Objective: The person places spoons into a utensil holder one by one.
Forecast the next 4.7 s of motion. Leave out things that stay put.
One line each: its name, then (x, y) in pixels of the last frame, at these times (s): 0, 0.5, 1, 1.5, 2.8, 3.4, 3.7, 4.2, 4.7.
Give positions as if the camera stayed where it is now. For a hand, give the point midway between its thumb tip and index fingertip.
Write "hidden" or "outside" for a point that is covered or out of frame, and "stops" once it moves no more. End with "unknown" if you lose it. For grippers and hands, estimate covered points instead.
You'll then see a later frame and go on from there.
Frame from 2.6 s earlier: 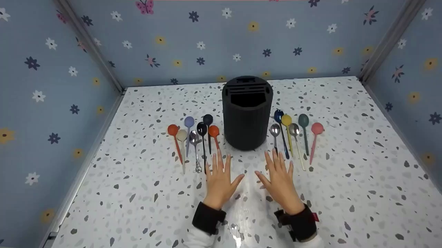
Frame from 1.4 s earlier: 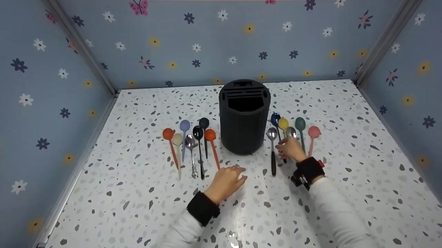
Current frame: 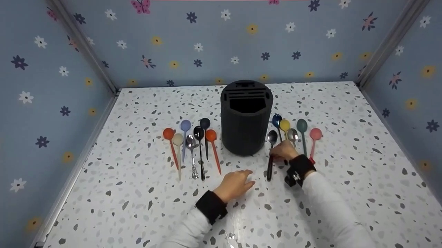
steel spoon with dark brown handle: (271, 154) (271, 157) (271, 158) (268, 161) (272, 149) (274, 135) (276, 127) (280, 106) (280, 85)
left hand: (249, 173) (250, 173) (255, 169) (258, 169) (263, 162) (265, 147) (266, 140) (268, 123) (266, 103)
right hand: (266, 151) (266, 151) (267, 153) (265, 156) (269, 142) (271, 127) (272, 119) (276, 100) (276, 78)

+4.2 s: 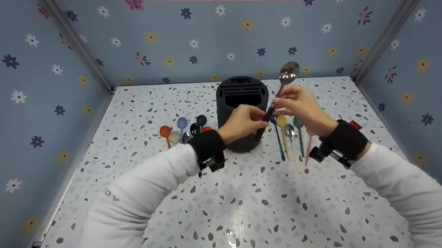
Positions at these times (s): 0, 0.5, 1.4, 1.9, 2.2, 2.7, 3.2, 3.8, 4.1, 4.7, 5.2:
steel spoon with dark brown handle: (275, 102) (274, 80) (269, 68) (266, 74) (264, 77) (261, 81) (257, 96) stops
left hand: (263, 119) (261, 99) (258, 80) (255, 84) (254, 86) (252, 86) (251, 88) (256, 93) (263, 105) (263, 130) (261, 144)
right hand: (271, 95) (270, 74) (266, 59) (264, 65) (263, 67) (259, 73) (266, 80) (278, 82) (284, 89) (288, 106) (286, 120)

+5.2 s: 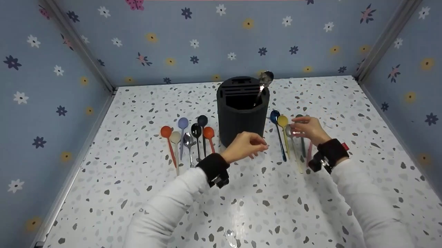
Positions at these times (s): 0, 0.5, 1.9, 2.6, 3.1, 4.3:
steel spoon with cream handle: (294, 148) (294, 148) (294, 148) (294, 148) (294, 148) (274, 153)
left hand: (262, 144) (260, 153) (261, 166) (261, 169) (262, 170) (260, 164)
right hand: (288, 120) (289, 128) (288, 140) (289, 141) (288, 143) (270, 145)

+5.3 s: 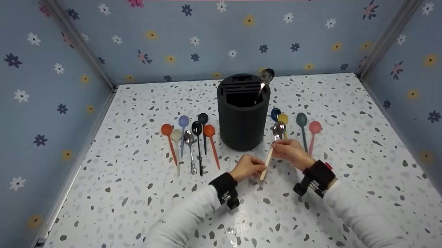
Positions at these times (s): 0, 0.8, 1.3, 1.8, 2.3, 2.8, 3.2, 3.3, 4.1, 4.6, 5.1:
steel spoon with cream handle: (271, 151) (272, 143) (274, 137) (276, 126) (278, 114) (279, 96) (280, 84) (280, 83) (275, 70) (273, 71) (270, 78)
left hand: (261, 164) (261, 157) (263, 150) (264, 141) (265, 130) (265, 115) (266, 104) (266, 102) (259, 88) (256, 86) (256, 86)
right hand: (267, 142) (268, 134) (271, 126) (273, 116) (275, 103) (276, 87) (277, 75) (277, 73) (273, 60) (271, 60) (268, 66)

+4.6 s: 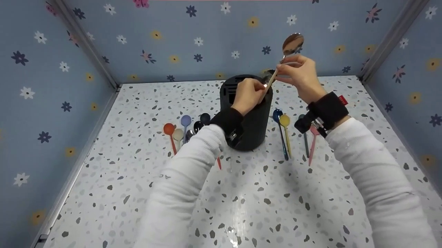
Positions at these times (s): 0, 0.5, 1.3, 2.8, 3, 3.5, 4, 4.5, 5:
steel spoon with cream handle: (276, 72) (273, 79) (262, 97) stops
left hand: (259, 86) (259, 86) (258, 92) (265, 130) (264, 133) (264, 138) (261, 143) (259, 147) (258, 151)
right hand: (274, 61) (271, 67) (274, 84) (301, 114) (301, 118) (304, 123) (304, 127) (302, 130) (300, 131)

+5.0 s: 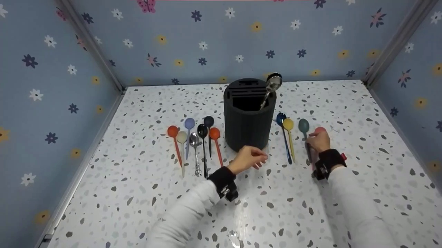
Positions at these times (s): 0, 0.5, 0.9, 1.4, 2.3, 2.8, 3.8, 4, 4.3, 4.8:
gray-green spoon: (307, 140) (303, 140) (299, 142) (290, 147) (278, 149) (276, 148) (279, 138) (279, 134) (281, 126) (285, 110)
left hand: (262, 154) (262, 157) (262, 159) (263, 160) (267, 161) (267, 160) (269, 151) (269, 147) (270, 140) (273, 125)
right hand: (303, 135) (300, 136) (295, 136) (285, 141) (274, 144) (273, 143) (275, 131) (275, 127) (277, 120) (281, 104)

